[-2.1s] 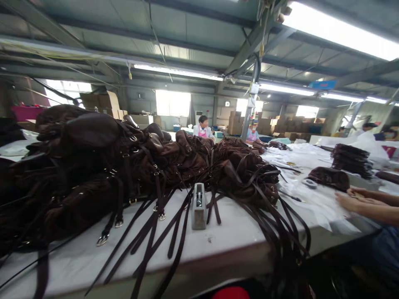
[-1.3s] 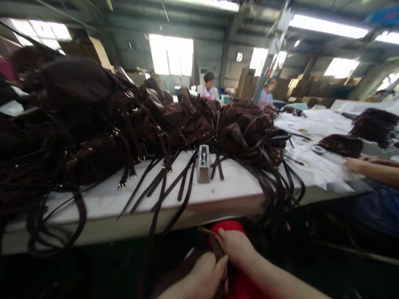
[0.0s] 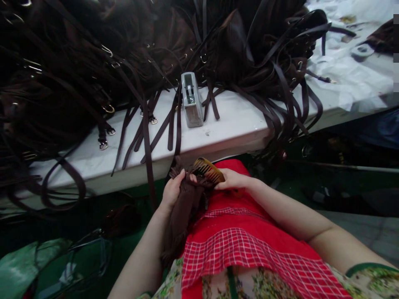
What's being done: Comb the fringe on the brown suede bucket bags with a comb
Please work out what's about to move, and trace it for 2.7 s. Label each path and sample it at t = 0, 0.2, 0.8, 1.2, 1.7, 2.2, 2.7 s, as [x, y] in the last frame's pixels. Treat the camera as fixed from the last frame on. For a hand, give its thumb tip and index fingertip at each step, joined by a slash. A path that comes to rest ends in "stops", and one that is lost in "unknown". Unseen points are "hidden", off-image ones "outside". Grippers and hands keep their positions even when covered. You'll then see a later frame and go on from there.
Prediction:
brown fringed suede bucket bag: [184, 212] [179, 212] [184, 220] [172, 232] [180, 228] [172, 227] [183, 235]
yellow wide-tooth comb: [209, 170] [203, 172] [213, 195] [188, 181] [197, 164] [205, 184] [197, 185]
left hand: [187, 170]/[193, 180] [177, 168]/[178, 177] [177, 164]/[179, 173] [175, 221]/[189, 209] [216, 209]/[227, 209] [209, 199]/[217, 201] [222, 212]/[224, 222]
right hand: [215, 190]/[204, 178] [205, 191]/[200, 178] [221, 220]/[211, 214] [184, 211]/[165, 201] [210, 181]/[207, 178] [212, 189]/[216, 191] [203, 193]/[208, 189]

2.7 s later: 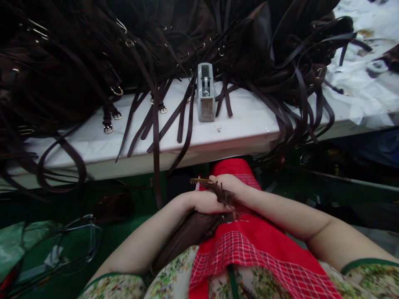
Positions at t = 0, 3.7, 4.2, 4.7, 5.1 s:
brown fringed suede bucket bag: [190, 231] hidden hidden [160, 226] [156, 231]
yellow wide-tooth comb: [203, 181] [195, 172] [177, 186] [208, 170] [174, 197]
right hand: [210, 190]/[213, 187] [190, 209]/[190, 202] [179, 233]/[175, 219] [211, 207]/[205, 198] [177, 231]/[170, 210]

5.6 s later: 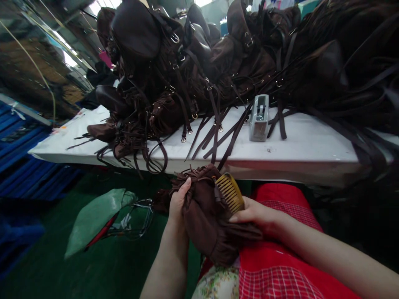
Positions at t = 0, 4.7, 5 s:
brown fringed suede bucket bag: [209, 218] [271, 183] [262, 208]
yellow wide-tooth comb: [231, 194] [284, 170] [301, 178]
left hand: [192, 179]/[194, 179] [296, 204]/[285, 211] [295, 206]/[293, 210]
right hand: [233, 220]/[224, 210] [298, 191]/[292, 187] [305, 193]/[295, 187]

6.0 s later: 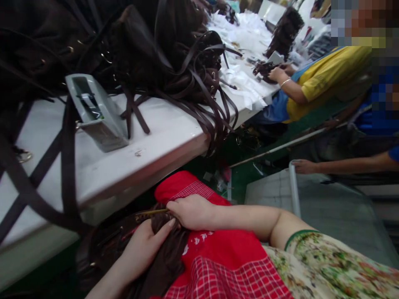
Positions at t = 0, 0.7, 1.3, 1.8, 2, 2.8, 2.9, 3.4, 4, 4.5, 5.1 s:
brown fringed suede bucket bag: [140, 253] [144, 255] [144, 245] [148, 231] [145, 233] [147, 236] [148, 235] [150, 230] [147, 233] stops
yellow wide-tooth comb: [155, 212] [167, 198] [167, 195] [167, 191] stops
left hand: [177, 220]/[179, 220] [189, 219]/[188, 218] [188, 215]/[188, 215] [187, 211]/[186, 211] [187, 211]/[185, 213] [188, 212]/[186, 213] [188, 211]/[185, 212] [189, 211]/[185, 211] [189, 210]/[186, 209] [189, 211]/[185, 212] [189, 210]/[184, 209]
right hand: [170, 218]/[172, 212] [177, 200]/[180, 200] [176, 198]/[179, 200] [178, 195]/[180, 196] stops

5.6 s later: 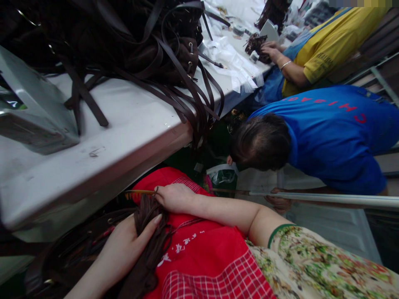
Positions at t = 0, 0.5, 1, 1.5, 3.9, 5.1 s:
brown fringed suede bucket bag: [103, 253] [103, 255] [102, 260] [106, 274] [111, 255] [91, 278]
yellow wide-tooth comb: [141, 193] [141, 193] [142, 193] [156, 178] hidden [145, 207]
left hand: [162, 216]/[160, 213] [160, 217]/[160, 214] [158, 216]/[159, 214] [153, 220]/[152, 225] [162, 215]/[158, 225] [145, 232]/[146, 239]
right hand: [153, 197]/[158, 197] [153, 197]/[158, 196] [153, 197]/[158, 197] [166, 182]/[169, 181] unknown

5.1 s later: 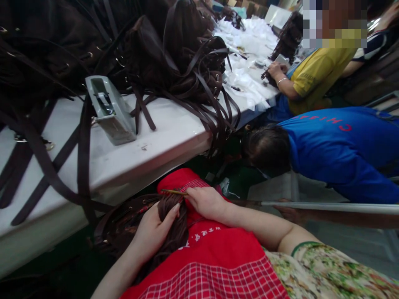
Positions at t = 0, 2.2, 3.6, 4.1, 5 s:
brown fringed suede bucket bag: [142, 231] [152, 220] hidden hidden [129, 257]
yellow wide-tooth comb: [175, 193] [221, 183] [181, 186] [186, 182] [196, 174]
left hand: [179, 207]/[176, 216] [185, 198]/[181, 212] unknown
right hand: [187, 197]/[189, 198] [221, 186]/[221, 186] [192, 193]/[194, 192] unknown

